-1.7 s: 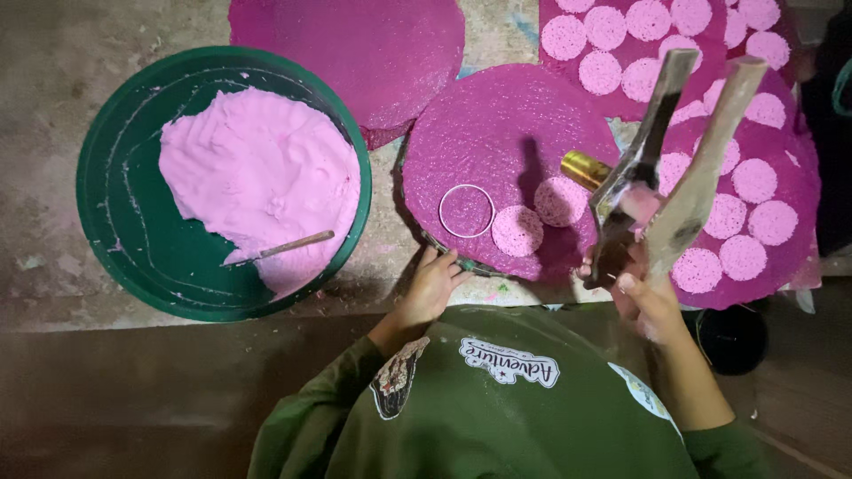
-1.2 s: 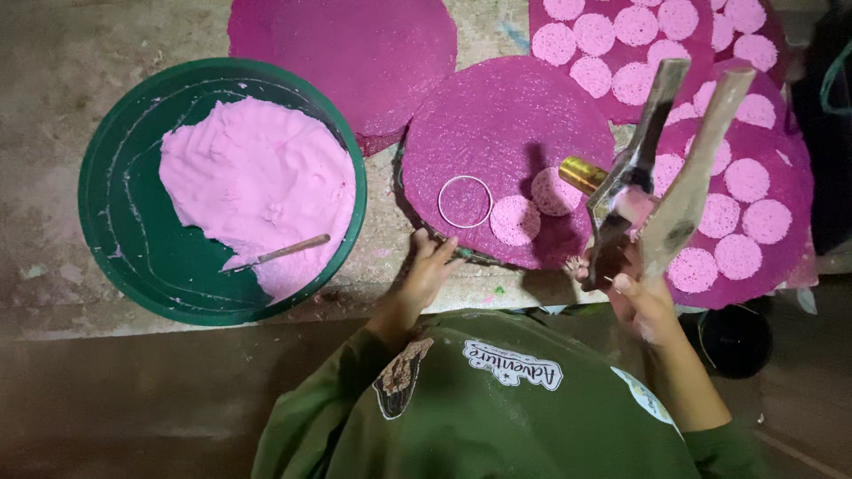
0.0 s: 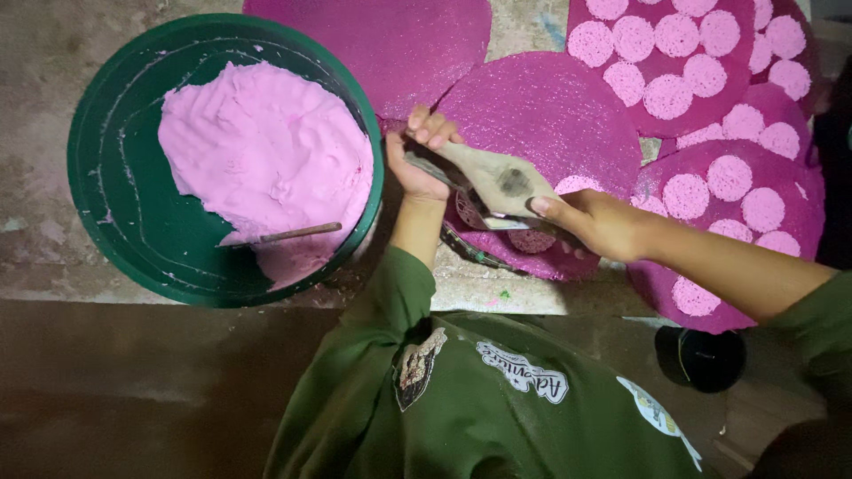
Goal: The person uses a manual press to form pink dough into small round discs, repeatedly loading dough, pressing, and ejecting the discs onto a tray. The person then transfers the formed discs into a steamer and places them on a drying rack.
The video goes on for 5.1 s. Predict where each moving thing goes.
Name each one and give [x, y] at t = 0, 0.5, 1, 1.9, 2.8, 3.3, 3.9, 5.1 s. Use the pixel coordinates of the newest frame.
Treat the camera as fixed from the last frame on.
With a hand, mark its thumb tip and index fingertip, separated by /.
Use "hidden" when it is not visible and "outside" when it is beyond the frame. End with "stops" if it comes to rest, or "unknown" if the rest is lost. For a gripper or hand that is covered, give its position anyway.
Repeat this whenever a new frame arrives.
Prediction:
wooden dough press with brass barrel: [498, 186] [514, 166] [534, 172] [769, 177] [777, 227] [737, 237] [547, 220] [575, 196]
white ring mold: [477, 210] [477, 210] [477, 210] [538, 204] [552, 171] [548, 213] [488, 195] [488, 195]
round magenta mesh mat: [535, 162] [535, 162] [535, 162] [535, 162] [559, 163] [540, 163] stops
left hand: [402, 129]/[414, 128] [417, 96]/[426, 101] [434, 110]/[448, 113] [568, 241]/[573, 161] [538, 219]/[549, 189] [546, 248]/[547, 238] [436, 153]/[458, 170] [478, 135]/[486, 156]
right hand: [539, 198]/[558, 237] [546, 184]/[549, 185] [567, 190]/[581, 209] [815, 236]/[724, 212] [819, 283]/[745, 252] [781, 303]/[701, 263] [595, 231]/[596, 253] [620, 203]/[632, 211]

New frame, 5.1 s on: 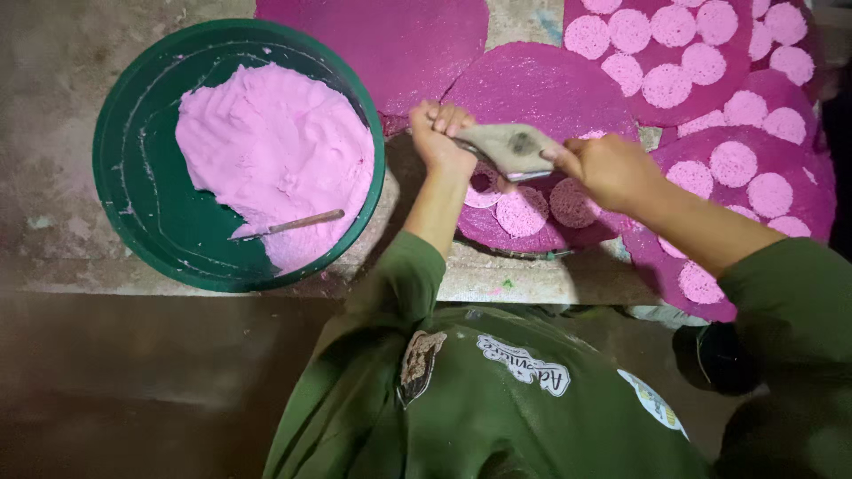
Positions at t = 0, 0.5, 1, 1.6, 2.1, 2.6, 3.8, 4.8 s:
wooden dough press with brass barrel: [513, 149] [624, 157] [733, 198] [836, 232] outside [805, 218] outside outside
wooden-handled spatula: [293, 224] [293, 224] [293, 224] [293, 224] [293, 224] [293, 224] [293, 224] outside
left hand: [422, 94]/[430, 114] [500, 222]/[504, 212] [545, 222]/[543, 216] [620, 199]/[621, 193] [650, 203]/[645, 203] [680, 253]/[691, 199] outside outside
right hand: [549, 150]/[569, 164] [670, 195]/[625, 205] [782, 248]/[708, 237] outside/[793, 269] outside/[845, 272] [832, 290]/[780, 275] outside outside

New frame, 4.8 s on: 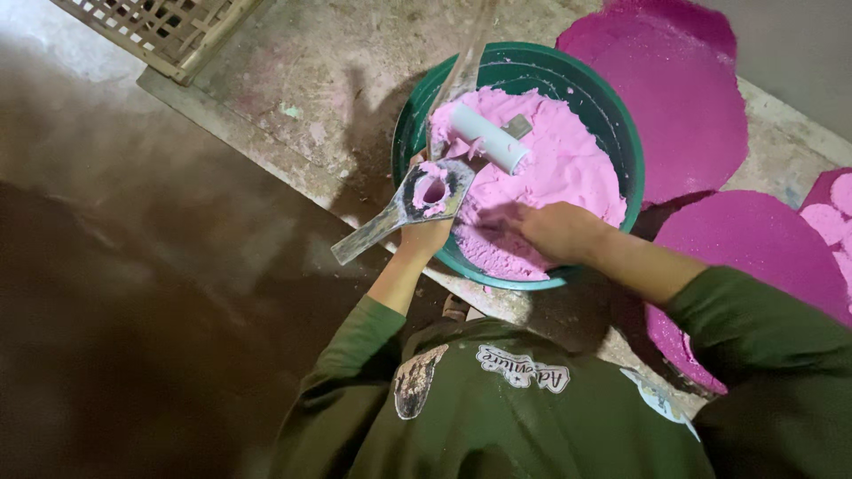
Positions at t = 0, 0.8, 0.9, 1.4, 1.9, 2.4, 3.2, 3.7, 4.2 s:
wooden dough press with brass barrel: [439, 180] [492, 166] [501, 176] [482, 150] [487, 163] [490, 169] [446, 124] [480, 112] [478, 100]
wooden-handled spatula: [495, 226] [587, 203] [581, 198] [553, 179] [528, 183] [517, 188] [503, 136] [527, 144] [510, 232]
left hand: [461, 184]/[451, 167] [518, 193]/[508, 132] [527, 199]/[524, 148] [498, 169]/[503, 145] [506, 180]/[503, 151] [505, 169]/[518, 150] [479, 137]/[466, 109] [498, 131]/[485, 85] [486, 149]/[488, 152]
right hand: [524, 243]/[509, 226] [658, 204]/[615, 184] [668, 200]/[640, 186] [674, 193]/[646, 170] [607, 196]/[588, 178] [590, 180]/[574, 155] [604, 170]/[587, 137] [558, 166]/[551, 132] [559, 195]/[553, 158]

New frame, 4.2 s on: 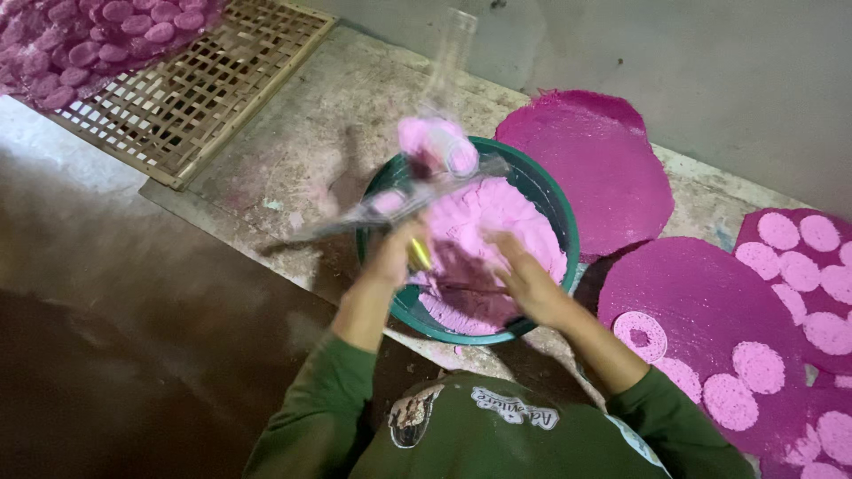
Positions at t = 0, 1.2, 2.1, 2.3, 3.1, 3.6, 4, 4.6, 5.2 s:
wooden dough press with brass barrel: [415, 193] [840, 373] [768, 311] [761, 321] [841, 390] outside outside outside outside
white ring mold: [639, 337] [639, 337] [639, 337] [639, 337] [639, 337] [662, 351] [705, 312] [709, 336] [666, 358]
round magenta mesh mat: [700, 339] [700, 339] [700, 339] [700, 339] [700, 339] [700, 339] [700, 339] [720, 354] [719, 353]
left hand: [426, 231]/[430, 233] [793, 334]/outside [701, 216]/[716, 234] [696, 240]/[713, 247] [682, 374]/[706, 350] [699, 389]/[719, 325] [726, 352]/[729, 282] [679, 373]/[680, 326] [694, 392]/[695, 386]
right hand: [483, 264]/[478, 234] outside/[819, 444] [804, 342]/[790, 369] [805, 355]/[783, 376] outside/[821, 407] outside/[845, 460] outside outside outside

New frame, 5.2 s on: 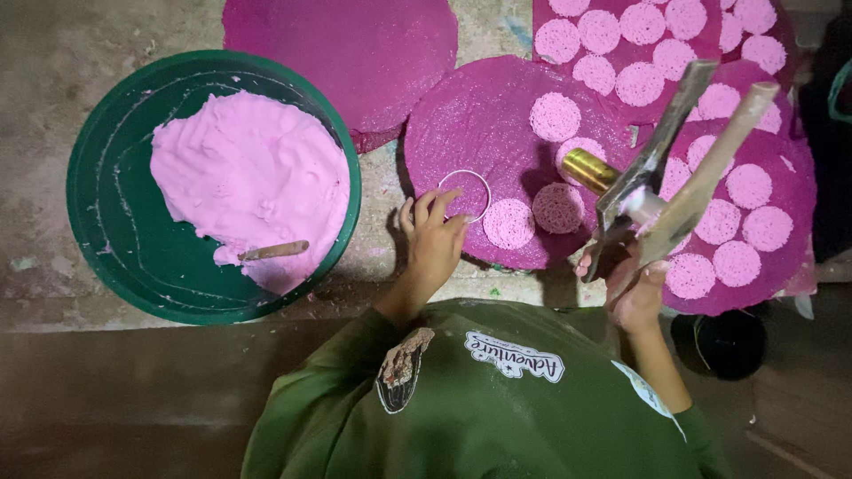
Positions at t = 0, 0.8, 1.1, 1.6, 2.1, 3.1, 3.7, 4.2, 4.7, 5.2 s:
wooden dough press with brass barrel: [646, 210] [444, 170] [460, 177] [444, 165] [451, 160] [622, 176] [659, 189] [659, 199] [677, 222] [682, 208]
left hand: [466, 229]/[467, 222] [326, 115]/[351, 127] [360, 129]/[377, 140] [345, 108]/[361, 123] [362, 107]/[379, 120] [448, 199]/[453, 186] [320, 176]/[330, 193] [466, 204]/[464, 182] [507, 201]/[503, 193] [362, 167]/[374, 163]
right hand: [666, 269]/[611, 233] [479, 185]/[503, 201] [486, 189]/[526, 216] [470, 184]/[487, 187] [481, 175]/[495, 186] [648, 229]/[599, 222] [682, 239]/[631, 226] [678, 247]/[624, 239] [688, 266]/[640, 251] [697, 254]/[654, 240]

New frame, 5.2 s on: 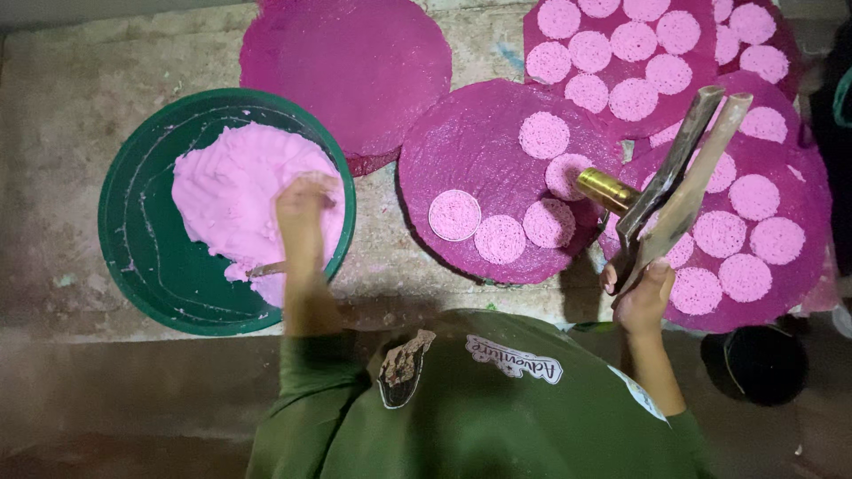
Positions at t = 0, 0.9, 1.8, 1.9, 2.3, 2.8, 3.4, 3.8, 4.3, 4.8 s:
wooden dough press with brass barrel: [652, 216] [623, 221] [631, 219] [630, 220] [635, 223] [636, 222] [607, 244] [442, 403] [255, 344] [101, 243]
white ring mold: [454, 214] [454, 214] [452, 217] [452, 217] [454, 220] [456, 218] [473, 187] [483, 169] stops
left hand: [323, 182]/[335, 178] [446, 236]/[460, 203] [458, 250]/[442, 186] [463, 243]/[454, 189] [466, 239]/[468, 204] [465, 249]/[442, 177] [542, 261]/[561, 184] [436, 382]/[454, 353] [215, 331]/[233, 311] [117, 270]/[129, 259]
right hand: [667, 263]/[628, 249] [636, 266]/[594, 259] [641, 262]/[603, 253] [644, 266]/[602, 252] [648, 269]/[604, 259] [651, 267]/[606, 257] [601, 304]/[604, 300] [509, 447]/[509, 363] [303, 363]/[335, 333] [157, 191]/[85, 152]

